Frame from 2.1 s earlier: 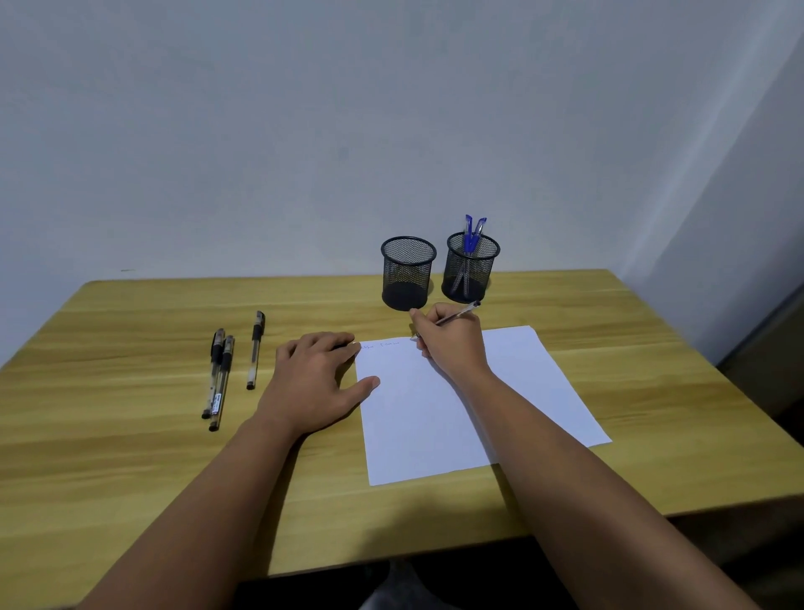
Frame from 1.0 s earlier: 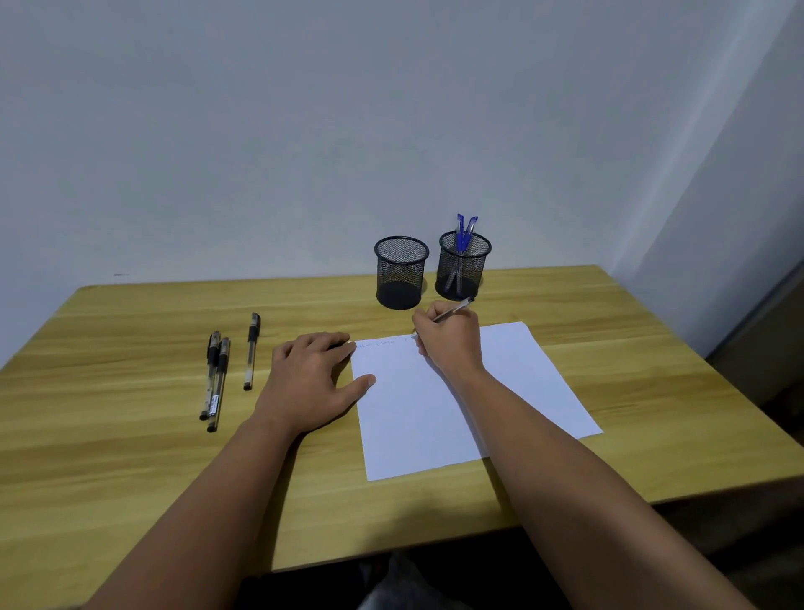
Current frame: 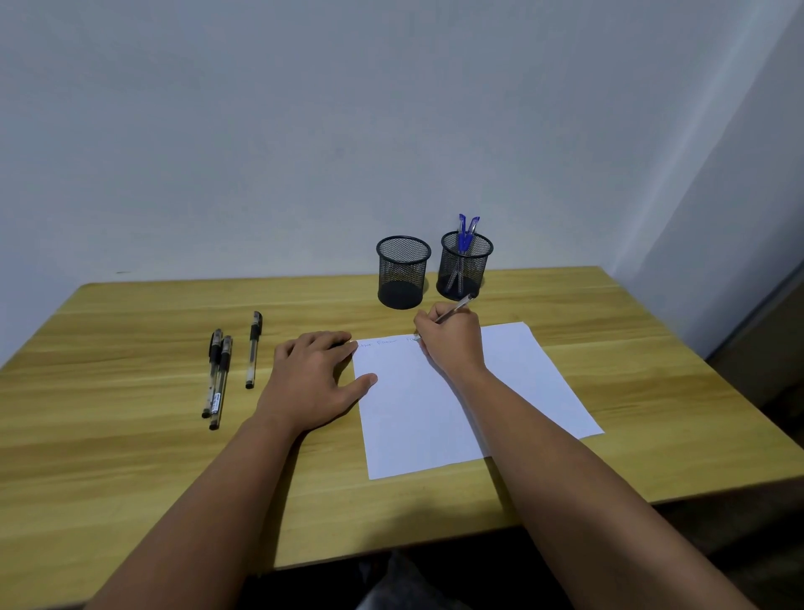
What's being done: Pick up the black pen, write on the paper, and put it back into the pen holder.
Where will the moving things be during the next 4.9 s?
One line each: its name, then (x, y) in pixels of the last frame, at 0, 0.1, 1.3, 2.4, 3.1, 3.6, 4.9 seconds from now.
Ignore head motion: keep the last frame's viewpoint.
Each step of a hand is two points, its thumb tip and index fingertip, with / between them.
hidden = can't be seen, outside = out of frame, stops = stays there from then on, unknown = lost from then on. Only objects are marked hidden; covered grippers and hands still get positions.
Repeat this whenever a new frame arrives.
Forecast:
black gel pen: (445, 316) (445, 315) (448, 315) (463, 307) (432, 310) (418, 318) (417, 350)
clear pen cap with black clip: hidden hidden hidden hidden (326, 346) (339, 338) (390, 284)
left hand: (371, 374)/(355, 342) (371, 374)/(355, 342) (372, 374)/(356, 341) (371, 375)/(357, 342) (314, 351)/(310, 338) (331, 346)/(334, 340) (387, 282)/(389, 265)
right hand: (419, 317)/(428, 337) (420, 318)/(430, 338) (430, 321)/(441, 335) (435, 306)/(438, 320) (411, 306)/(407, 311) (405, 314)/(408, 316) (409, 337)/(409, 337)

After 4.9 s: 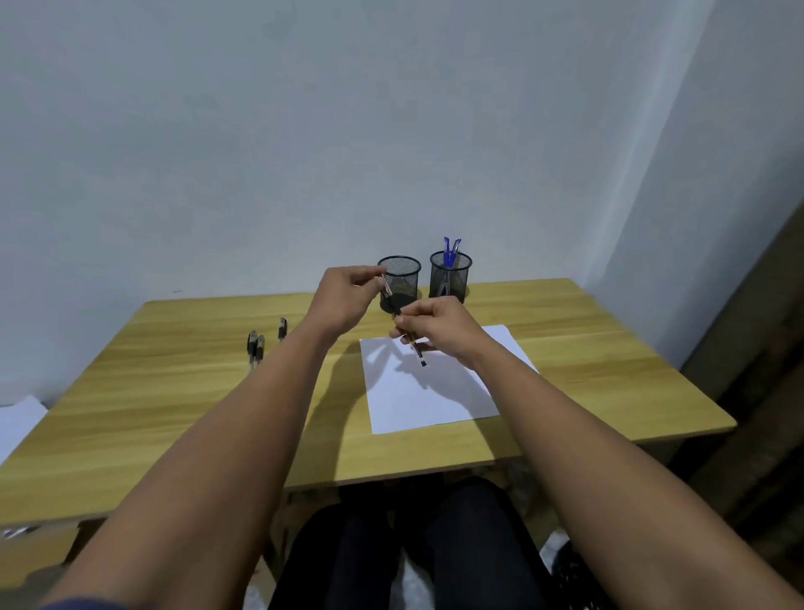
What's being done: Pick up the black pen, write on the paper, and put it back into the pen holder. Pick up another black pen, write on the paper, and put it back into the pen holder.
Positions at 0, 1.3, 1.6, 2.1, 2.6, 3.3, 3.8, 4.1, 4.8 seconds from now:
black gel pen: (404, 327) (398, 269) stops
black gel pen: (283, 330) (283, 330) (283, 330) (283, 330) (303, 316) (377, 264) (412, 268) (415, 277) (492, 270)
clear pen cap with black clip: (386, 284) (393, 249) stops
clear pen cap with black clip: (283, 326) (283, 326) (283, 326) (283, 326) (292, 322) (345, 276) (382, 285) (390, 300) (367, 341)
left hand: (382, 280)/(384, 269) (404, 278)/(373, 258) (337, 268)/(319, 256) (277, 324)/(284, 311) (290, 324)/(294, 318) (336, 281)/(339, 279) (381, 283)/(382, 293) (386, 298)/(383, 318) (363, 337)/(362, 352)
right hand: (400, 321)/(399, 321) (406, 247)/(406, 238) (367, 265)/(366, 264) (292, 342)/(300, 346) (309, 334)/(324, 333) (389, 264)/(391, 268) (408, 257)/(400, 272) (413, 274)/(403, 287) (489, 273)/(481, 274)

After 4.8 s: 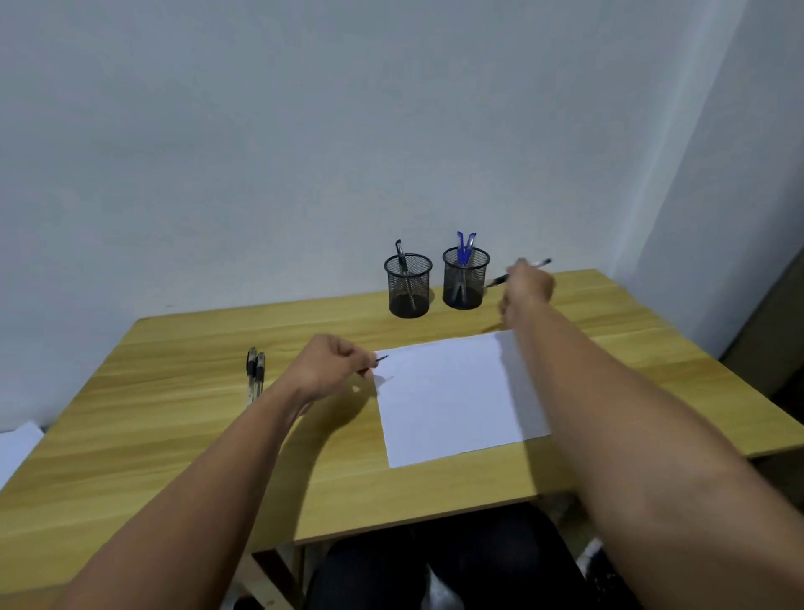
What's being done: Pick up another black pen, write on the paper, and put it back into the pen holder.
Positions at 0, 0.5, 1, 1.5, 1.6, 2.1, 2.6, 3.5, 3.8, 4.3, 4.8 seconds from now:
black gel pen: (518, 273) (500, 307) (479, 307) (481, 322) (480, 324) (481, 324) (475, 325) stops
clear pen cap with black clip: (377, 360) (338, 349) (345, 338) stops
left hand: (372, 356)/(371, 373) (339, 357)/(335, 349) (392, 382)/(379, 357) (390, 384)/(375, 352) stops
right hand: (510, 272)/(501, 274) (488, 297)/(490, 311) (464, 297)/(461, 308) (449, 312)/(459, 336) (448, 311)/(458, 336) (449, 312)/(458, 336) (447, 323)/(455, 339) (442, 323)/(452, 343) (450, 321)/(459, 342) stops

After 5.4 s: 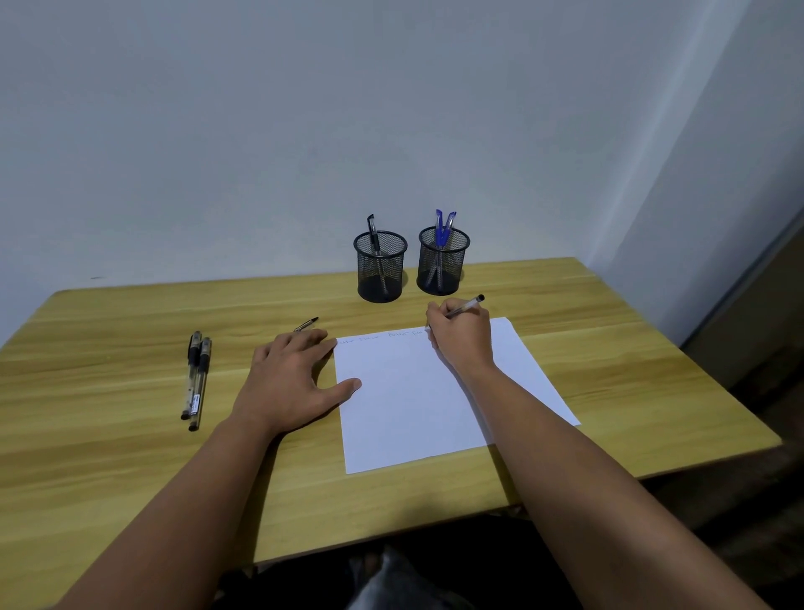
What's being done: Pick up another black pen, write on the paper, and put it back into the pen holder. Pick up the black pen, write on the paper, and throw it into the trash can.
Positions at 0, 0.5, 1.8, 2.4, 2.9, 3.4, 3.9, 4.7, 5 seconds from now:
black gel pen: (456, 312) (455, 311) (454, 285) (401, 305) (394, 324) (391, 329) (418, 255) (381, 251) (381, 252)
clear pen cap with black clip: (306, 325) (306, 325) (304, 326) (320, 318) (343, 327) (355, 303) (392, 229) (376, 225) (376, 225)
left hand: (354, 380)/(336, 339) (354, 380)/(335, 339) (313, 339)/(301, 317) (307, 323)/(312, 319) (327, 333)/(334, 325) (343, 294)/(352, 287) (353, 274)/(339, 252) (392, 273)/(359, 255) (299, 277)/(281, 260)
right hand: (432, 309)/(440, 333) (436, 310)/(441, 333) (415, 271)/(427, 296) (391, 301)/(392, 308) (381, 321)/(388, 324) (391, 335)/(389, 335) (417, 261)/(418, 261) (385, 234)/(384, 234) (350, 241)/(344, 246)

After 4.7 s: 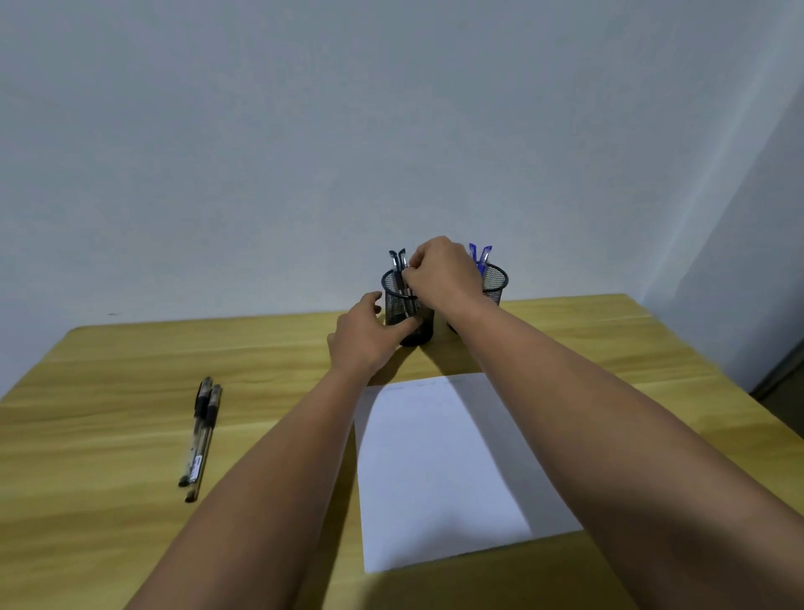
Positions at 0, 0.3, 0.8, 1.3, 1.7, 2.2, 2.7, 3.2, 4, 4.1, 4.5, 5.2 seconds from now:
black gel pen: (196, 430) (196, 430) (187, 443) (250, 400) (375, 332) (497, 336) (557, 337) (518, 361) (514, 360) (510, 363) (521, 360) (520, 361)
clear pen cap with black clip: (203, 391) (203, 391) (205, 398) (220, 383) (338, 338) (390, 373) (316, 394) hidden hidden hidden hidden hidden
left hand: (420, 315)/(384, 293) (317, 321)/(299, 301) (201, 408)/(217, 391) (224, 389)/(232, 374) (330, 350)/(337, 357) (385, 376)/(380, 420) (316, 401)/(307, 387) (390, 444)/(371, 396) (385, 446)/(361, 392) stops
right hand: (413, 271)/(412, 271) (375, 282)/(367, 287) (196, 446)/(234, 446) (259, 402)/(276, 406) (375, 313)/(369, 325) (481, 321)/(463, 337) (522, 327)/(514, 348) (472, 351)/(490, 374) (482, 359)/(497, 382) (479, 356)/(493, 382) (492, 355)/(501, 381) (491, 358)/(504, 382)

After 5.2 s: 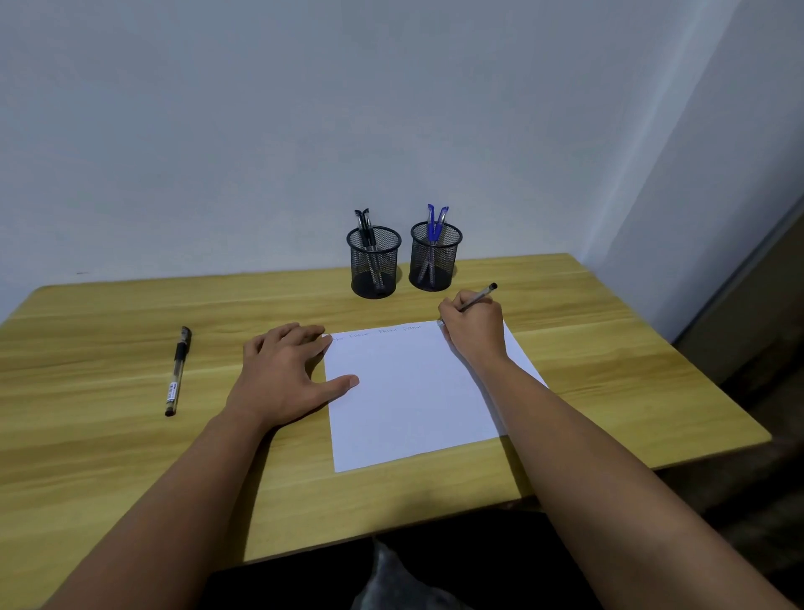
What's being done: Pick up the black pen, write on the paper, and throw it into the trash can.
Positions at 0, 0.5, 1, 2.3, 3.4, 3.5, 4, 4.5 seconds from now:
black gel pen: (469, 304) (469, 304) (469, 303) (421, 293) (396, 316) (397, 331) (454, 360) outside
clear pen cap with black clip: hidden hidden hidden (293, 344) (349, 306) (353, 309) (424, 337) outside
left hand: (352, 379)/(332, 339) (352, 378)/(331, 337) (351, 378)/(331, 338) (293, 349)/(296, 338) (339, 304)/(338, 295) (345, 298)/(343, 291) (415, 321)/(420, 318) (679, 411)/(641, 379)
right hand: (445, 306)/(457, 326) (449, 305)/(456, 326) (453, 309)/(460, 327) (402, 285)/(395, 293) (404, 313)/(391, 315) (401, 330)/(390, 331) (452, 361)/(445, 365) outside/(786, 418)

